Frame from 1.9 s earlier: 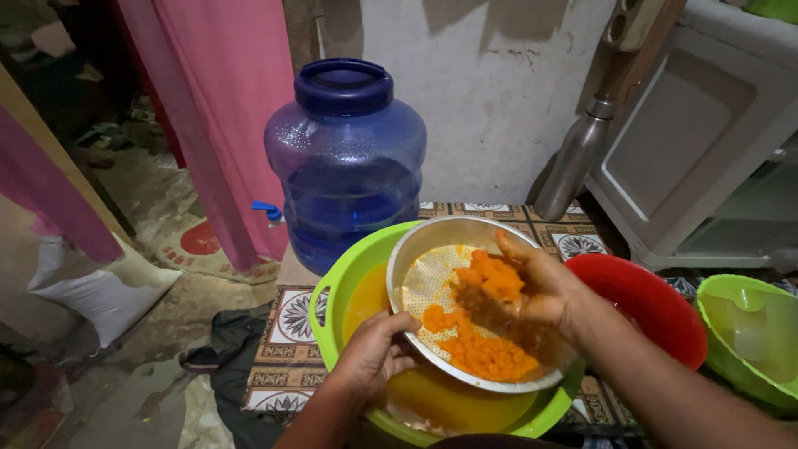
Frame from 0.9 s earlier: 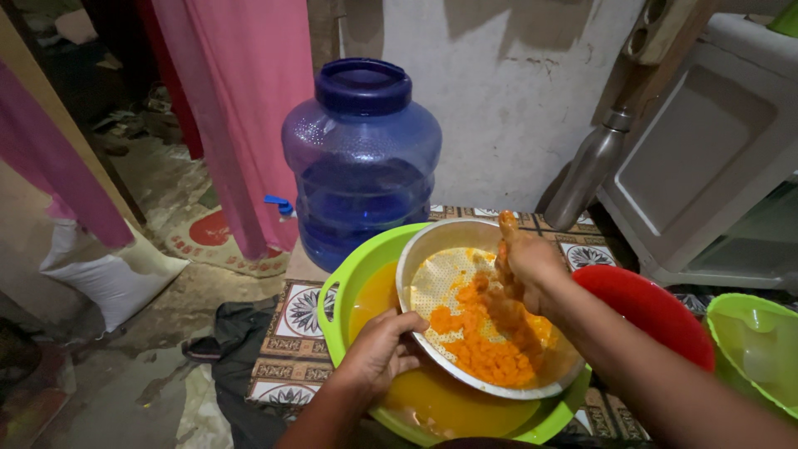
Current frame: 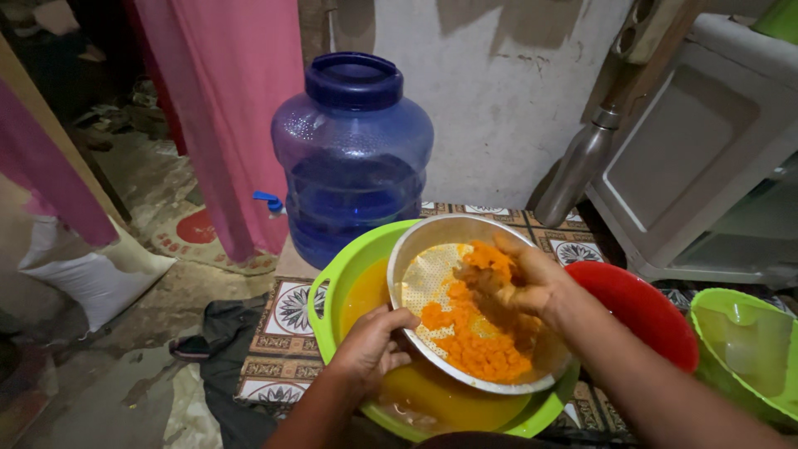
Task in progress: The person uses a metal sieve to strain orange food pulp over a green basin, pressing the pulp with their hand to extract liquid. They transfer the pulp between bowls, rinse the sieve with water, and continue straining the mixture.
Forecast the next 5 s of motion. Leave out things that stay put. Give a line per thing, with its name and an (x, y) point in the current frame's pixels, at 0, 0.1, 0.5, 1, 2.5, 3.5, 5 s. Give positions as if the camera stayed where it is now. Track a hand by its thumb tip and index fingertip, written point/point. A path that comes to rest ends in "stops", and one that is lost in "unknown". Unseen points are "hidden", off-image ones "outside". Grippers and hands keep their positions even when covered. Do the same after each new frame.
right hand: (495, 233)/(474, 245) (508, 233)/(482, 247) (487, 246)/(478, 263) (487, 248)/(495, 290) (496, 348)/(490, 315) (486, 265)/(480, 258) (480, 249)/(477, 270)

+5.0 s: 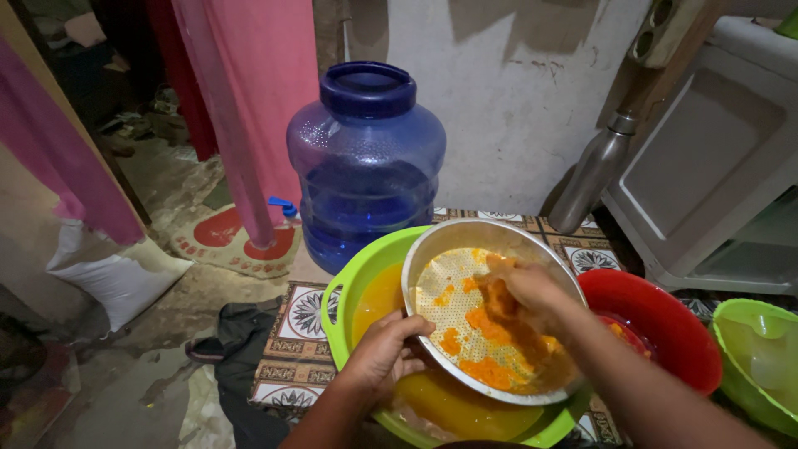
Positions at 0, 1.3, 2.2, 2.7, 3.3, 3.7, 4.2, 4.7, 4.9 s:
orange food pulp: (499, 324) (498, 327) (494, 329) (504, 321) (505, 321) (520, 319) (516, 320) (495, 338) (523, 318)
right hand: (491, 257)/(487, 278) (515, 231)/(506, 270) (517, 260)/(508, 292) (546, 252)/(538, 265) (570, 261)/(567, 243) (479, 308)/(469, 301) (470, 293)/(456, 286) (444, 284)/(434, 267) (456, 357)/(448, 346)

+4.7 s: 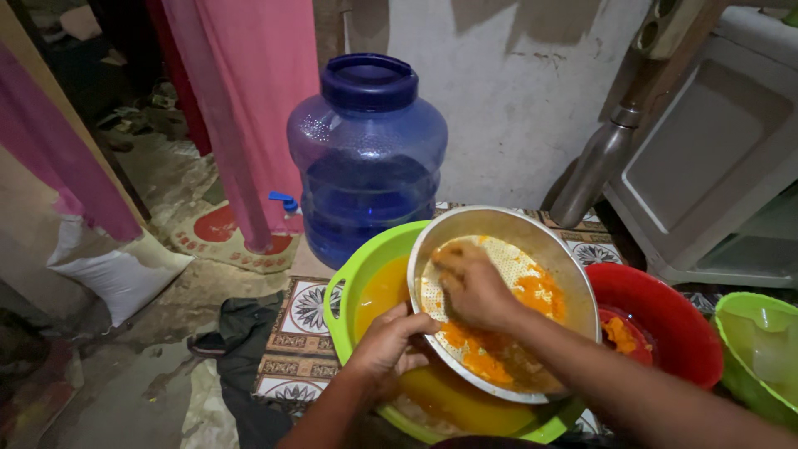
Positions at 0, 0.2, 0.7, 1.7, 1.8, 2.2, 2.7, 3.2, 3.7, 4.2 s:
orange food pulp: (499, 334) (527, 314) (512, 344) (510, 363) (503, 362) (496, 372) (538, 357) (512, 361) (517, 371) (516, 375)
right hand: (446, 280)/(436, 263) (459, 353)/(451, 342) (500, 315)/(487, 308) (526, 295)/(523, 290) (510, 311)/(509, 308) (492, 380)/(493, 372) (534, 375)/(529, 349) (501, 337)/(486, 336) (520, 257)/(523, 290) (521, 243)/(519, 280)

